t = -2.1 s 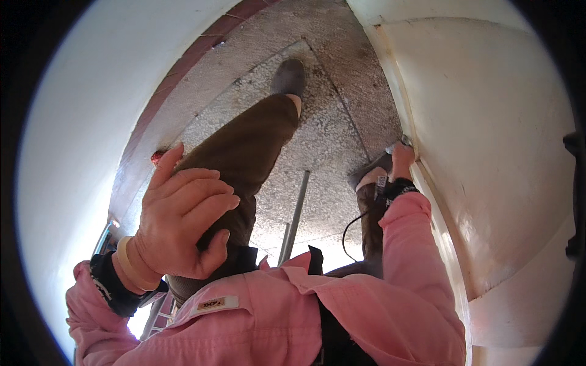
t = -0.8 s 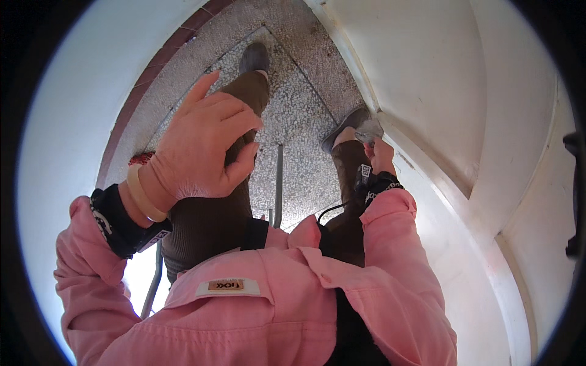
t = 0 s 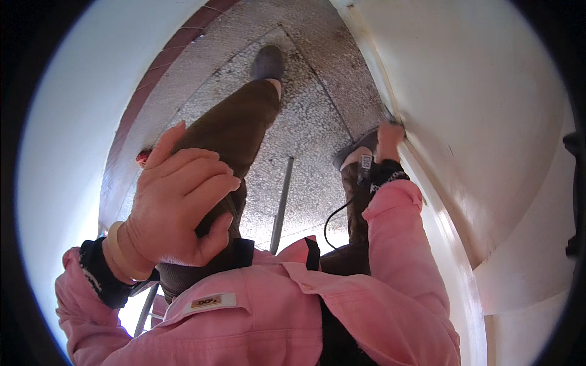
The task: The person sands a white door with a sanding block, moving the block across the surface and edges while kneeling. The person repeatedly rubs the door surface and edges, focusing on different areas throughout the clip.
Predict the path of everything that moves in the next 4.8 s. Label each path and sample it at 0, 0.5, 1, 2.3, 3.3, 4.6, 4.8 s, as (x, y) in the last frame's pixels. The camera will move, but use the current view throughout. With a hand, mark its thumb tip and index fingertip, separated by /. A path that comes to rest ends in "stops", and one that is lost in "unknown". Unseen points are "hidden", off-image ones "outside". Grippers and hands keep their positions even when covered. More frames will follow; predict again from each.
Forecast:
gray crumpled sanding cloth: (394, 123) (391, 129) (384, 103) (381, 97) (362, 55) (354, 20) (371, 52)
left hand: (208, 217)/(227, 185) (199, 218)/(218, 185) (202, 219)/(218, 185) (200, 218)/(213, 186) (195, 218)/(206, 185) (190, 211)/(200, 180) (188, 210)/(197, 179)
right hand: (380, 122)/(390, 129) (390, 132)/(395, 133) (382, 112)/(385, 112) (376, 107)/(378, 108) (357, 65)/(357, 68) (339, 39)/(348, 21) (355, 64)/(361, 47)

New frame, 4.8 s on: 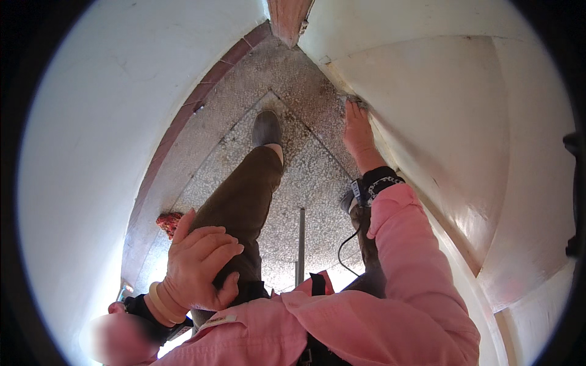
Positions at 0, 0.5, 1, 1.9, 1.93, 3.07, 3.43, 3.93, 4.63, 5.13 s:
gray crumpled sanding cloth: (354, 101) (329, 70) (376, 135) (444, 303) (443, 302) (417, 323) (409, 351) (398, 314) (475, 220) (503, 274)
left hand: (231, 275)/(235, 251) (235, 273)/(239, 249) (237, 265)/(244, 247) outside outside outside (406, 353)/(404, 330) (400, 337)/(396, 315) (289, 233)/(289, 216) (262, 243)/(262, 226)
right hand: (342, 116)/(345, 98) (320, 89)/(319, 72) (355, 152)/(363, 154) (463, 307)/(471, 294) (462, 307)/(470, 295) (445, 330)/(448, 315) (418, 365)/(431, 353) (402, 306)/(414, 294) (477, 233)/(476, 222) (502, 280)/(505, 273)

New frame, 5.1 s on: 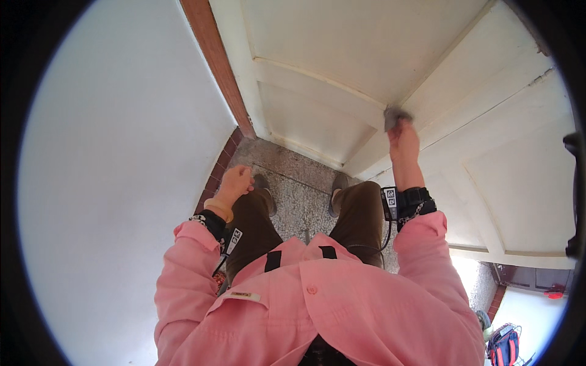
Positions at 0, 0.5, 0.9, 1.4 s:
gray crumpled sanding cloth: (396, 117) (375, 124) (349, 134) (293, 114)
left hand: (249, 171)/(251, 174) (266, 169)/(269, 171) (302, 165)/(305, 171) (293, 148)/(296, 156)
right hand: (400, 120)/(398, 117) (384, 123)/(381, 119) (353, 130)/(348, 119) (292, 114)/(286, 120)

